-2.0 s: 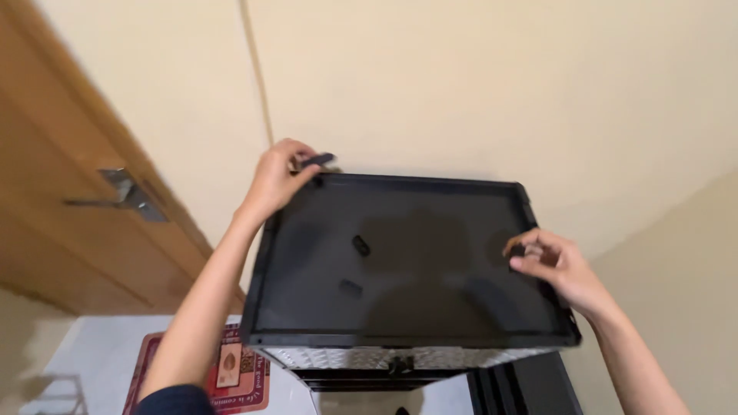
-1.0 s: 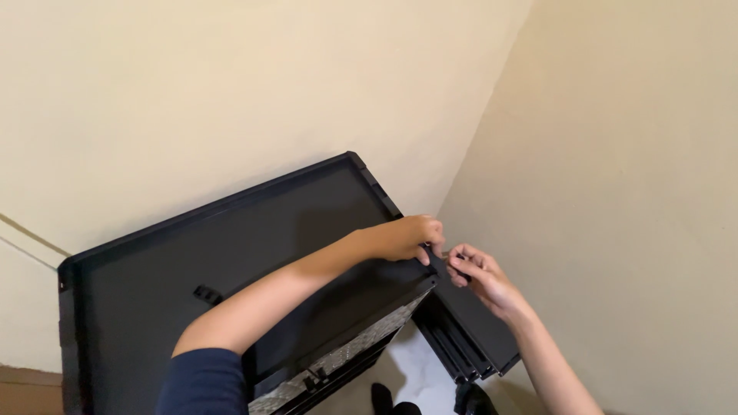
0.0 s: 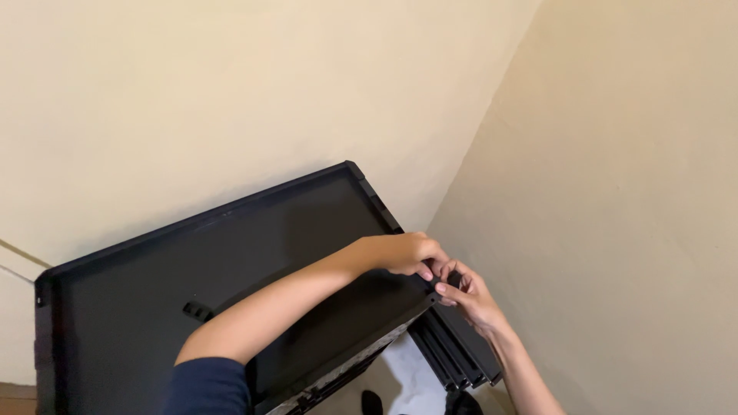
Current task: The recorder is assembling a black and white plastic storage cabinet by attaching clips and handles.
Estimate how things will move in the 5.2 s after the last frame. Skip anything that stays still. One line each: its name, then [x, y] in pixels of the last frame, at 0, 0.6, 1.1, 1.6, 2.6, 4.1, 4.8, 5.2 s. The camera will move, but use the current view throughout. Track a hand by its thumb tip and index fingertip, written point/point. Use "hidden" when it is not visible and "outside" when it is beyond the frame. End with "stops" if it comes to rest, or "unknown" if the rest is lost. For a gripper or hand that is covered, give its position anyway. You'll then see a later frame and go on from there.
black plastic corner clip: [454, 280] [431, 236] [268, 224] [105, 241] [108, 242] [116, 242] [94, 240] [94, 240]
left hand: [430, 281]/[435, 273] [402, 216]/[401, 213] [267, 242]/[257, 227] [106, 252]/[99, 246] [97, 251]/[103, 258] [102, 254]/[98, 255] [25, 297]/[36, 294] [56, 294]/[63, 291]
right hand: [437, 285]/[443, 280] [437, 228]/[413, 222] [274, 219]/[261, 207] [106, 227]/[94, 225] [89, 231]/[86, 229] [104, 230]/[100, 231] [195, 275]/[191, 257] [211, 298]/[208, 280]

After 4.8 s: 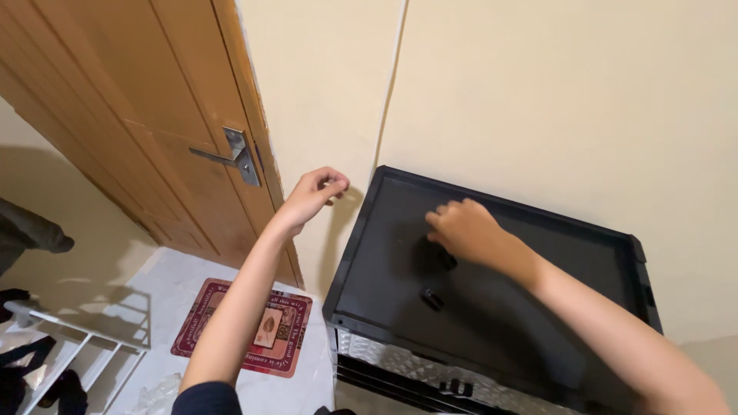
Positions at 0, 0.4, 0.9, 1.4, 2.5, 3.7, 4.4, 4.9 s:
small black plastic clip: [445, 258] [446, 260] [448, 261] [450, 263] [651, 288] [651, 285] hidden hidden
left hand: [345, 184]/[346, 185] [354, 192]/[355, 192] [364, 191]/[365, 192] [367, 241]/[365, 237] [642, 252]/[653, 238] [643, 275]/[644, 247] [688, 224]/[733, 190] [551, 237]/[567, 211]
right hand: [432, 240]/[438, 225] [437, 265]/[442, 251] [454, 277]/[451, 259] [458, 266]/[443, 253] [651, 289]/[668, 298] [651, 290]/[658, 288] [582, 300]/[587, 286] [428, 307]/[420, 287]

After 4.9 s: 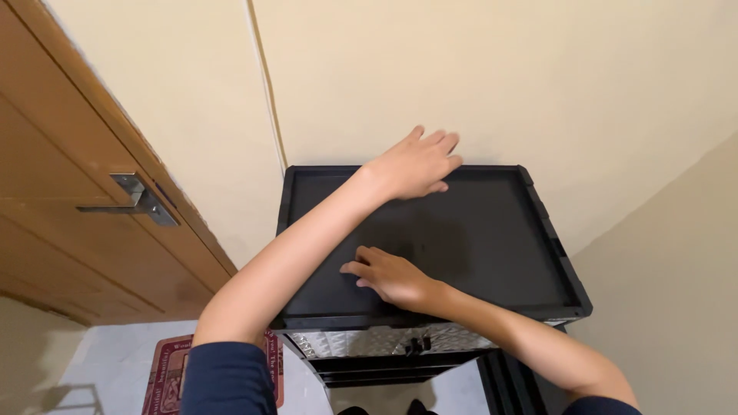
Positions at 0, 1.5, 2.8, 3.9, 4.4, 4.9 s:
left hand: [443, 191]/[449, 166] [538, 248]/[549, 237] [542, 251]/[545, 245] [239, 323]/[201, 287] outside outside
right hand: [358, 286]/[346, 270] [559, 239]/[558, 240] [550, 250]/[556, 244] [532, 271]/[530, 269] outside outside

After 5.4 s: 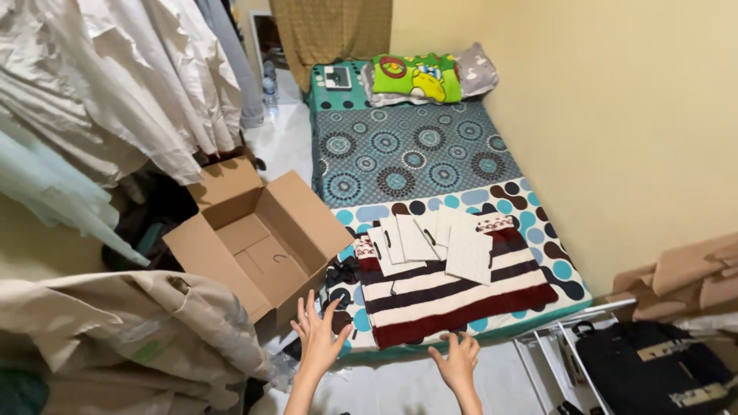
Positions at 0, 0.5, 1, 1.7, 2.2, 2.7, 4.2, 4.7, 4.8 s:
handful of black plastic clips: hidden hidden hidden [277, 237] [269, 241] [280, 263] [290, 258] stops
left hand: [353, 328]/[338, 299] [352, 329]/[335, 317] [318, 318]/[308, 307] [292, 257]/[285, 244] [271, 243]/[266, 242] [273, 259]/[276, 255] [270, 257]/[277, 256] [270, 251]/[276, 251] [273, 250]/[280, 249]
right hand: [429, 349]/[443, 335] [419, 320]/[424, 306] [344, 300]/[345, 292] [289, 234]/[281, 227] [276, 235]/[271, 229] [291, 240]/[289, 238] [301, 239]/[298, 242] [294, 248]/[297, 252] [288, 253]/[291, 256]

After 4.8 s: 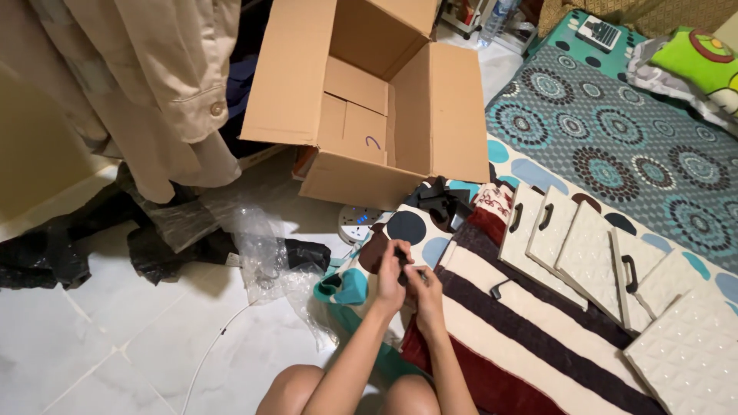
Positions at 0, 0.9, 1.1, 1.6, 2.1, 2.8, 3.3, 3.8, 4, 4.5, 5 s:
handful of black plastic clips: [402, 267] [428, 282] [420, 277] [395, 268] [346, 272] outside outside outside outside outside outside
left hand: [386, 244]/[399, 251] [414, 265]/[410, 260] [424, 283]/[414, 271] [372, 265]/[372, 254] [307, 291]/[314, 268] outside outside outside outside outside outside
right hand: [410, 266]/[412, 276] [446, 263]/[430, 265] [430, 258]/[416, 262] [415, 247]/[402, 253] [366, 241]/[362, 250] [41, 395]/outside outside outside outside outside [43, 410]/[16, 407]

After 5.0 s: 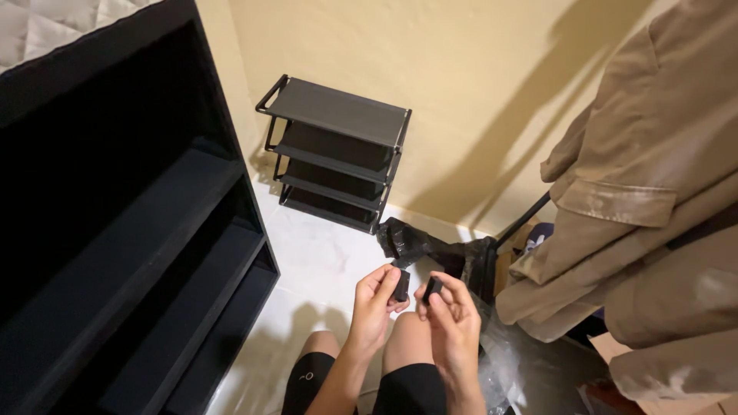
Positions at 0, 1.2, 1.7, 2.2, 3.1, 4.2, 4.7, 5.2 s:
handful of black plastic clips: [404, 286] [448, 313] [481, 333] [363, 333] outside outside outside outside
black rectangular plastic catch: hidden hidden hidden hidden [13, 286] outside outside outside
left hand: [395, 269]/[402, 283] [460, 310]/[460, 311] [478, 330]/[500, 325] [387, 307]/[390, 305] [9, 299]/outside outside outside outside
right hand: [435, 298]/[432, 277] [467, 323]/[472, 311] outside unknown

